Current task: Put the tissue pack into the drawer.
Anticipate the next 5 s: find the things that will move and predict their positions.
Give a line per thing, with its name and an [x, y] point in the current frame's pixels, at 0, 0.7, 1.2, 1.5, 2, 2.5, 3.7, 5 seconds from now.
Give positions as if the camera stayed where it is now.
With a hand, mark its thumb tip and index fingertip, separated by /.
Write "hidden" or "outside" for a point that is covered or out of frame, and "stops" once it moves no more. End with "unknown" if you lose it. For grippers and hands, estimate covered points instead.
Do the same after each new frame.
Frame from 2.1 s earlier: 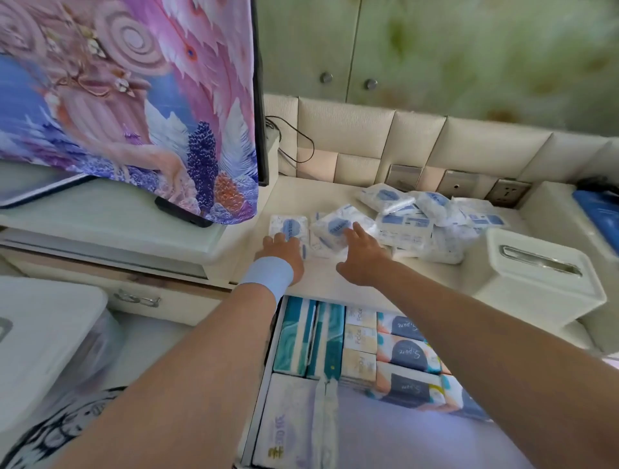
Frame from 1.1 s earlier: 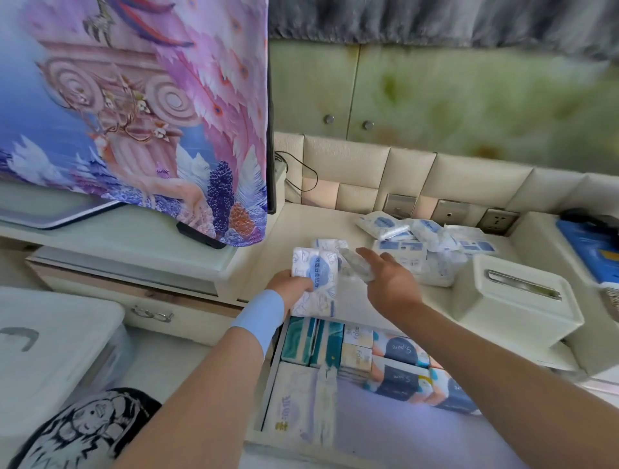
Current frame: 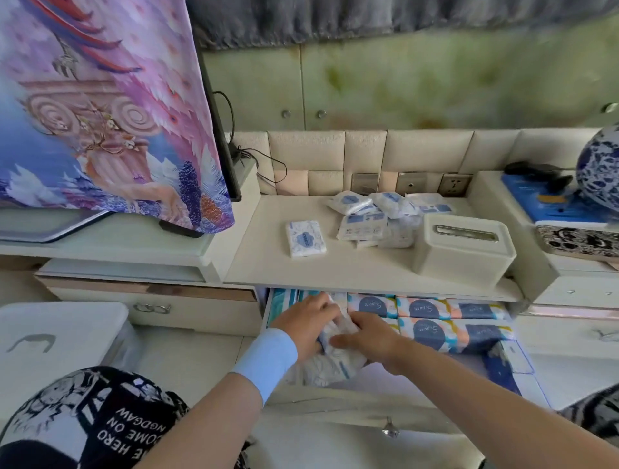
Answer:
white and blue tissue pack: [320, 360] [312, 326] [310, 302] [328, 303] [365, 311] [366, 363] [335, 366] [353, 370]
white and blue tissue pack: [344, 348] [333, 355] [340, 357] [340, 357] [352, 368] [326, 373] [321, 368] [323, 361]
white and blue tissue pack: [306, 238] [306, 238] [306, 238] [306, 238] [306, 238] [306, 238] [306, 238] [309, 251]
left hand: [320, 342]/[333, 321] [295, 321]/[296, 323] [302, 310]/[299, 302] [336, 320]/[334, 308] [340, 346]/[351, 347] [325, 363]/[336, 355] [320, 357]/[330, 329] [302, 253]/[286, 246]
right hand: [330, 340]/[338, 334] [326, 361]/[328, 356] [335, 352]/[330, 353] [334, 292]/[329, 301] [374, 301]/[369, 302] [367, 345]/[370, 350] [339, 354]/[335, 341] [354, 245]/[354, 219]

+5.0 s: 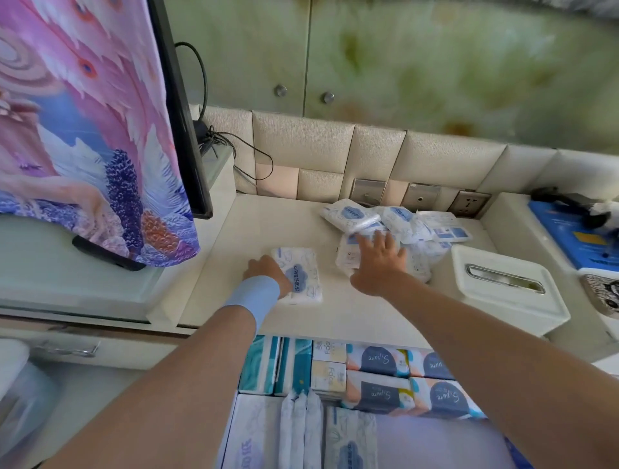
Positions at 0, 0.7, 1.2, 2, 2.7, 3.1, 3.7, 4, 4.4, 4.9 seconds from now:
white and blue tissue pack: [350, 441] [350, 441] [350, 441] [350, 441] [350, 451] [359, 449] [338, 436] [315, 433] stops
white and blue tissue pack: [297, 275] [326, 298] [365, 315] [386, 376] [402, 439] [392, 432] [357, 433] [330, 436] stops
white and blue tissue pack: [360, 251] [378, 294] [405, 324] [404, 388] [415, 448] [405, 447] [369, 440] [341, 438] stops
left hand: [291, 284]/[270, 270] [322, 301]/[314, 298] [381, 317]/[383, 312] [409, 413]/[397, 386] [361, 447]/[358, 453] [378, 445]/[346, 427] [360, 427]/[350, 411] [330, 427]/[327, 383] [319, 467]/[321, 389] [326, 422]/[339, 379]
right hand: [359, 277]/[360, 242] [401, 297]/[395, 282] [413, 335]/[413, 326] [424, 379]/[433, 380] [425, 463]/[422, 440] [410, 448]/[409, 428] [369, 448]/[373, 439] [355, 450]/[343, 436] [354, 440]/[345, 445] [353, 442]/[353, 418]

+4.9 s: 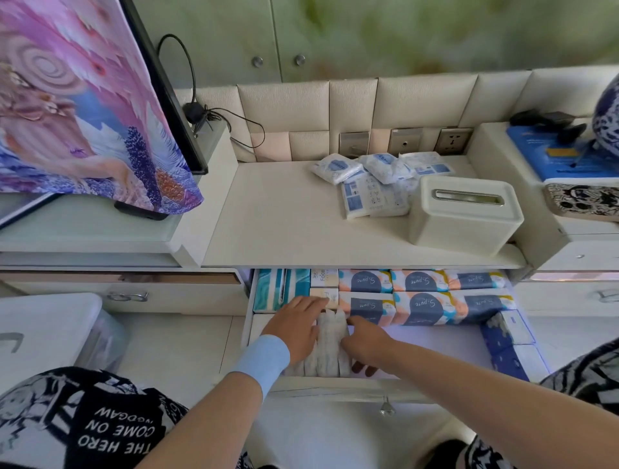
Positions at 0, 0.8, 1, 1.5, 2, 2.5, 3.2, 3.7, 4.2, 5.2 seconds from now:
white and blue tissue pack: [360, 196] [360, 196] [360, 196] [360, 196] [360, 196] [334, 206] [317, 212] [314, 237] [304, 243] [321, 250]
white and blue tissue pack: [391, 198] [391, 198] [391, 198] [391, 198] [391, 198] [383, 191] [358, 211] [357, 233] [326, 227] [346, 225]
left hand: [318, 322]/[327, 292] [332, 352]/[338, 310] [331, 346]/[344, 312] [345, 266]/[349, 249] [353, 217]/[350, 192] [335, 216]/[329, 197] [314, 210]/[310, 215] [296, 245]/[295, 215] [285, 221]/[289, 203] [311, 241]/[300, 241]
right hand: [341, 335]/[344, 324] [349, 345]/[335, 329] [346, 346]/[339, 330] [378, 263]/[368, 255] [364, 215]/[368, 198] [362, 201]/[383, 186] [362, 207]/[356, 211] [365, 228]/[373, 217] [347, 225]/[332, 213] [358, 227]/[361, 219]

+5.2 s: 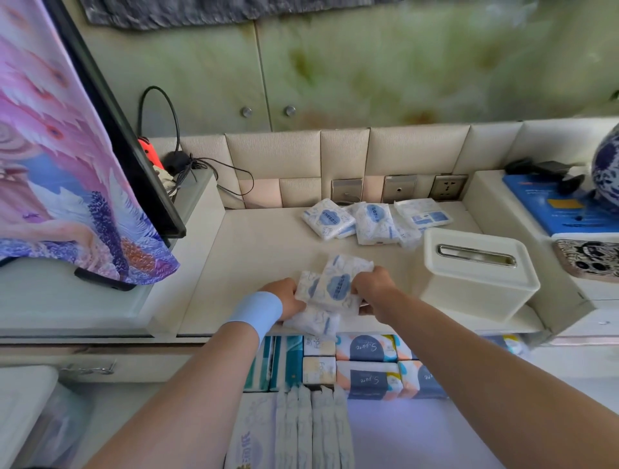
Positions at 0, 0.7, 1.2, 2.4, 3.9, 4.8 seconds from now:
white and blue tissue pack: [314, 309] [339, 326] [394, 415] [351, 432] hidden hidden
white and blue tissue pack: [341, 282] [354, 338] [411, 431] [365, 435] hidden hidden
white and blue tissue pack: [328, 219] [328, 219] [328, 219] [328, 219] [328, 213] [294, 233]
white and blue tissue pack: [345, 229] [345, 229] [345, 229] [345, 229] [345, 229] [330, 229]
white and blue tissue pack: [375, 222] [375, 222] [375, 222] [375, 222] [370, 220] [342, 259]
white and blue tissue pack: [423, 214] [423, 214] [423, 214] [423, 214] [423, 214] [378, 222]
left hand: [304, 303]/[292, 301] [346, 331]/[343, 306] [349, 430]/[360, 400] [349, 426]/[352, 382] [340, 236]/[339, 218] [330, 258]/[330, 231]
right hand: [356, 288]/[358, 276] [334, 321]/[341, 322] [394, 454]/[390, 402] [364, 443]/[367, 450] [365, 224]/[380, 208] [333, 278]/[341, 232]

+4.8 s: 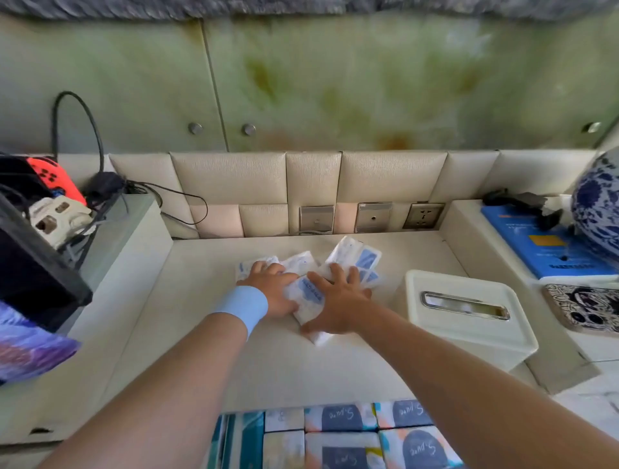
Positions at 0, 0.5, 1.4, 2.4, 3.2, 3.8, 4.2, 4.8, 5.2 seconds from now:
white and blue tissue pack: [255, 272] [221, 319] [224, 323] [224, 323] [224, 323] [224, 323] [224, 323] [252, 324] [260, 358]
white and blue tissue pack: [298, 265] [285, 287] stops
white and blue tissue pack: [311, 306] [304, 360] [315, 357] outside outside outside stops
white and blue tissue pack: [352, 259] [318, 284] [322, 272] outside outside outside stops
white and blue tissue pack: [368, 277] [368, 277] [368, 277] [368, 277] [368, 277] [368, 277] [368, 277] [348, 272] [345, 305]
left hand: [297, 304]/[298, 269] [282, 346]/[279, 309] [294, 351]/[312, 313] outside/[346, 460] outside outside/[337, 466] [274, 373]/[279, 336] [257, 338]/[231, 302] [273, 377]/[245, 314]
right hand: [300, 332]/[310, 271] [300, 315]/[298, 310] [318, 271]/[326, 271] outside outside [373, 461]/outside [341, 353]/[329, 342] [327, 306]/[343, 267] [333, 332]/[354, 301]

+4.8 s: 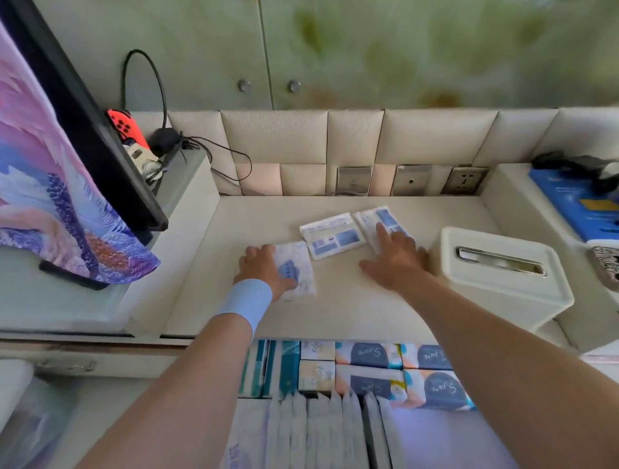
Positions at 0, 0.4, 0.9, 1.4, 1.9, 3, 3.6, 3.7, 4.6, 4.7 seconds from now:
white and blue tissue pack: [291, 270] [298, 298] [307, 325] [319, 355] [318, 368] [433, 450] [396, 456] [398, 453] [403, 443] [403, 443]
white and blue tissue pack: [383, 228] [379, 257] [372, 312] [368, 346] [355, 377] [463, 447] [414, 458] [414, 453] [419, 444] [419, 444]
left hand: [296, 282]/[273, 250] [310, 313]/[286, 260] [322, 346]/[280, 301] [320, 356]/[295, 327] [340, 328]/[327, 324] [412, 445]/[413, 420] [407, 459]/[399, 400] [402, 456]/[398, 396] [364, 354]/[367, 339] [347, 330]/[353, 313]
right hand: [361, 259]/[378, 225] [366, 281]/[387, 255] [399, 330]/[384, 319] [385, 357]/[379, 332] [379, 346]/[354, 339] [457, 462]/[445, 386] [417, 464]/[409, 455] [426, 460]/[416, 453] [404, 366]/[393, 365] [391, 341]/[378, 338]

